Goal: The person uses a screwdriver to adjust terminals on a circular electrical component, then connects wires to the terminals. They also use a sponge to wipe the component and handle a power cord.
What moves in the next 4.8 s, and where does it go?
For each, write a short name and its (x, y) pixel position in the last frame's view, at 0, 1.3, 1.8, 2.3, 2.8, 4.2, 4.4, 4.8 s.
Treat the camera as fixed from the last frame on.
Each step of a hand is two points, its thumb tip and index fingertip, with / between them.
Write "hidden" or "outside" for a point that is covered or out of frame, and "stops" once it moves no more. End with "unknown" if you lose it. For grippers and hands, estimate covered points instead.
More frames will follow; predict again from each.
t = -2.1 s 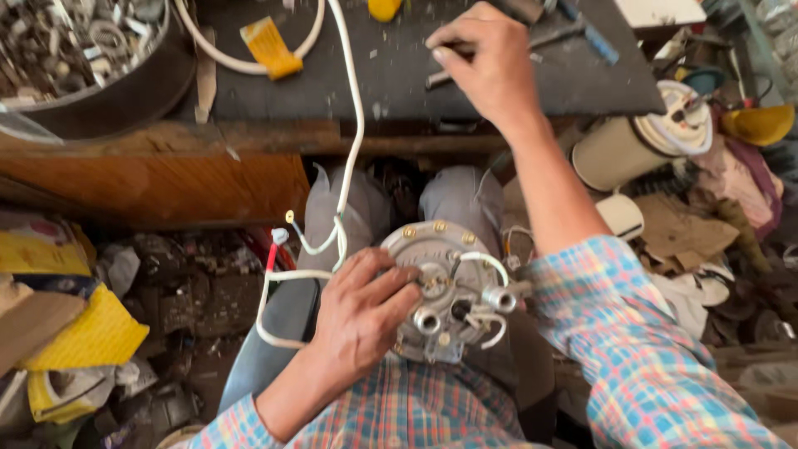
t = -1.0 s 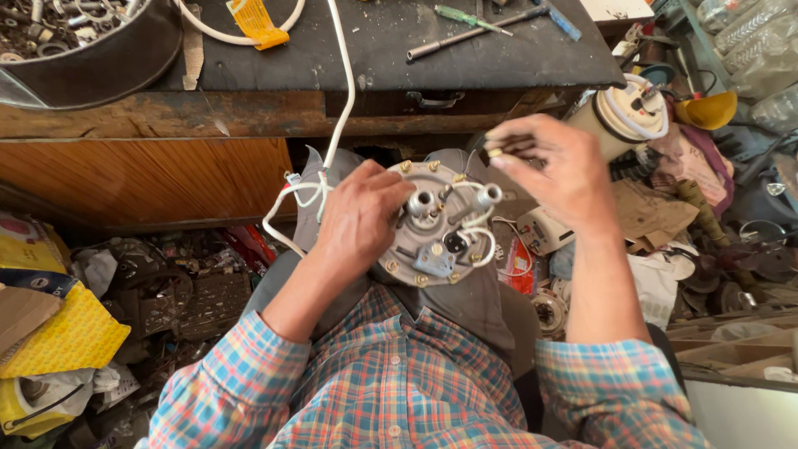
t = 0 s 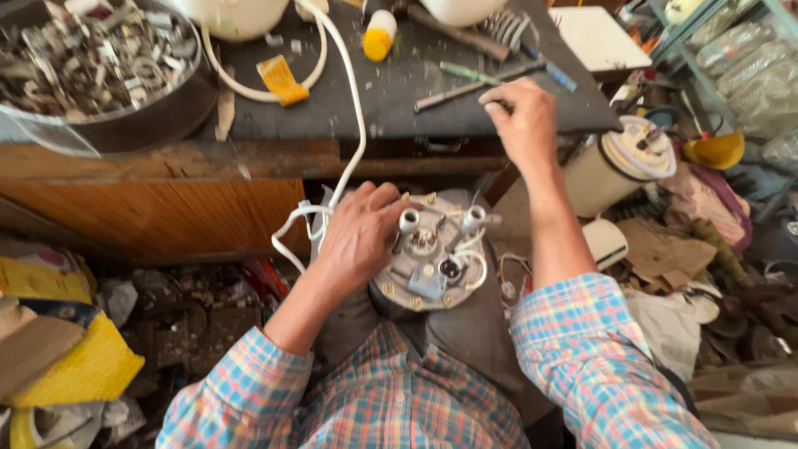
round metal heater assembly with terminals: (428, 252) (421, 231) stops
white plastic tray-shaped cover: (464, 10) outside outside outside stops
small yellow sponge: hidden outside outside outside outside (442, 14) stops
left hand: (390, 229)/(415, 210) (393, 234)/(401, 223) (396, 241)/(403, 228) (396, 241)/(407, 231) (392, 242)/(403, 230) (398, 245)/(406, 227) (396, 246)/(406, 228) (385, 245)/(407, 215)
right hand: (489, 112)/(488, 102) (471, 26)/outside (480, 57)/(486, 33) (442, 21)/outside (463, 21)/(449, 0) (460, 49)/(454, 49) stops

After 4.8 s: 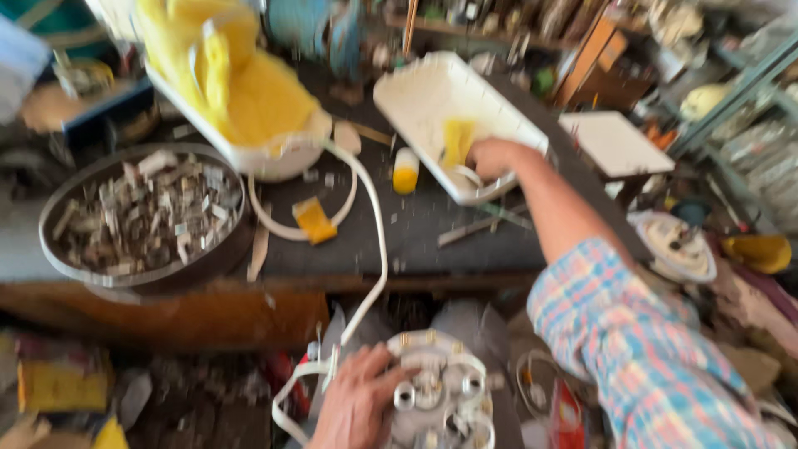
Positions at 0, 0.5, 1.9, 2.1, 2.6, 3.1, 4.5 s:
round metal heater assembly with terminals: (434, 397) (427, 406) (429, 432) (432, 435) (436, 429) (432, 437) (425, 436)
white power cord with yellow tag: (384, 268) (384, 268) (384, 268) (384, 268) (384, 268) (384, 268) (410, 244)
left hand: (394, 404)/(418, 370) (393, 396)/(421, 348) (393, 395)/(427, 343) (396, 400)/(433, 349) (397, 400)/(435, 355) (395, 410)/(430, 360) (390, 411)/(402, 365)
right hand: (481, 183)/(468, 177) (482, 221)/(475, 207) (471, 345)/(465, 326) (493, 337)/(486, 322) (514, 269)/(512, 257) (472, 230)/(471, 226) (389, 331)/(369, 333)

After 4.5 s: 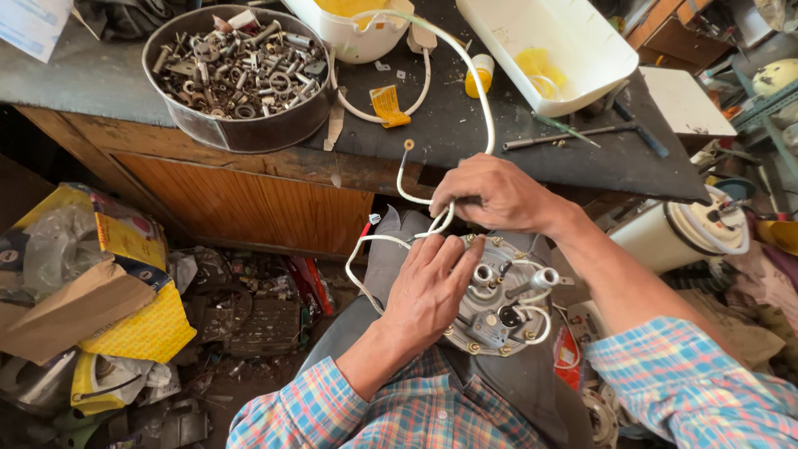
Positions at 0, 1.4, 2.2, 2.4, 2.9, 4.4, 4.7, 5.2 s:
white power cord with yellow tag: (491, 135) (475, 154) (477, 161) (476, 159) (476, 154) (475, 158) (470, 158) (467, 159)
white indicator wire with red sleeve: (360, 241) (360, 241) (360, 241) (360, 241) (369, 250) (350, 259) stops
left hand: (461, 274)/(479, 234) (457, 272)/(461, 267) (462, 275)/(468, 264) (455, 297)/(463, 266) (367, 258)/(341, 225) (361, 280)/(316, 221) (466, 338)/(479, 252) (464, 289)/(489, 238)
right hand: (460, 212)/(443, 210) (508, 226)/(484, 205) (488, 251)/(473, 219) (489, 255)/(475, 221) (493, 260)/(483, 243) (491, 260)/(483, 242) (483, 259)/(479, 240) (479, 259)/(466, 241)

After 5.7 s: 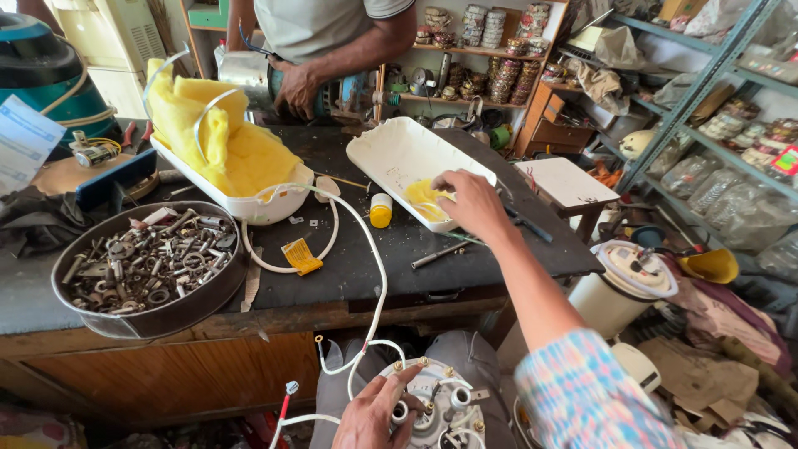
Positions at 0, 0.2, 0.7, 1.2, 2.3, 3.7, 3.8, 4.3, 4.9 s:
round metal heater assembly with terminals: (430, 409) (424, 409) (422, 412) (422, 419) (422, 431) (409, 435) (413, 429) (413, 433) (412, 438)
white indicator wire with red sleeve: (281, 423) (281, 423) (281, 423) (281, 423) (281, 423) (281, 423) (281, 423) (314, 427) outside
white indicator wire with green sleeve: (430, 208) (438, 198) (455, 174) (452, 179) (440, 359) (431, 359) (427, 356) (429, 361) (428, 365)
left hand: (403, 418)/(417, 365) (397, 418)/(413, 365) (393, 423)/(405, 364) (397, 426)/(404, 363) (400, 425)/(382, 349) (355, 419)/(368, 350) (344, 404)/(349, 341) (330, 442)/(326, 374) outside/(300, 401)
right hand: (438, 206)/(434, 190) (432, 214)/(426, 198) (455, 164)/(451, 154) (463, 192)/(464, 178) (445, 385)/(437, 373) (450, 391)/(434, 380) (450, 393)/(433, 381) (455, 399)/(438, 384) (453, 405)/(437, 388)

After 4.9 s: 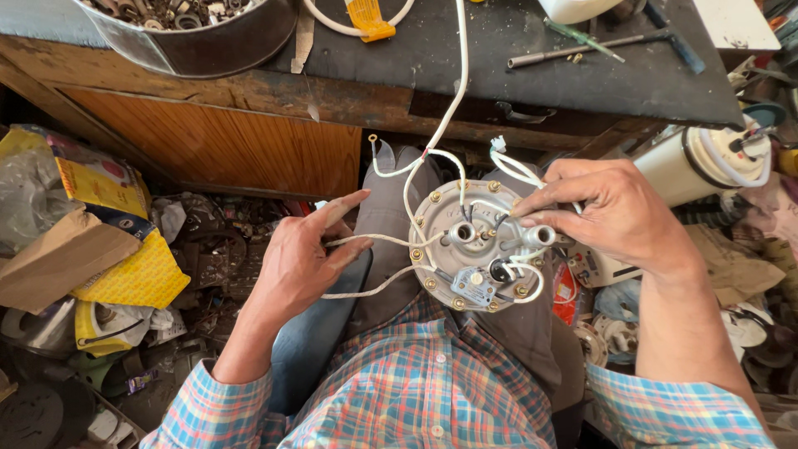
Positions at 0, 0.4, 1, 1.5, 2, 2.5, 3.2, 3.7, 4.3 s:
round metal heater assembly with terminals: (475, 247) (475, 247) (474, 248) (474, 249) (474, 249) (471, 247) (479, 251) (488, 247) (501, 228)
white indicator wire with red sleeve: (327, 244) (325, 248) (306, 215) (321, 219) (355, 204) stops
white indicator wire with green sleeve: (529, 178) (531, 179) (532, 182) (530, 184) (527, 185) (518, 184) (497, 178) (499, 174) (510, 153)
left hand: (367, 244)/(364, 188) (367, 242)/(361, 186) (332, 222)/(333, 152) (347, 225)/(342, 162) (428, 268)/(438, 175) (452, 251)/(461, 167) (457, 255)/(432, 162) (460, 254)/(446, 153) (472, 221)/(466, 122)
right hand: (528, 228)/(517, 208) (529, 228)/(518, 209) (533, 234)/(519, 215) (530, 235)/(519, 217) (527, 235)/(516, 214) (523, 227)/(513, 211) (518, 256)/(484, 239) (519, 249)/(489, 240) (528, 223)/(501, 214)

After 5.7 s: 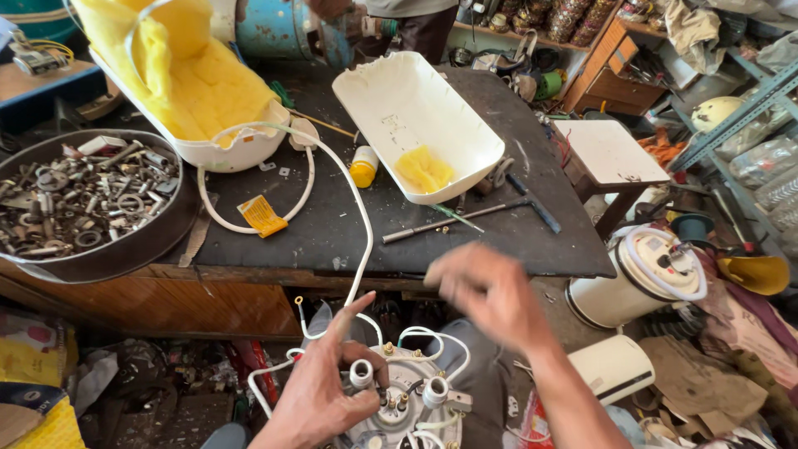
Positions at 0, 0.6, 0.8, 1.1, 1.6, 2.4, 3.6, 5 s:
round metal heater assembly with terminals: (399, 405) (401, 416) (398, 417) (399, 418) (396, 418) (399, 414) (406, 418) (404, 421)
left hand: (368, 393)/(371, 281) (377, 386)/(383, 284) stops
right hand: (441, 288)/(432, 281) (439, 231)/(447, 224) (446, 226)/(453, 220) (449, 226)/(455, 222) (451, 234)/(457, 229) (406, 380)/(396, 366) (417, 387)/(405, 371) (412, 385)/(395, 371)

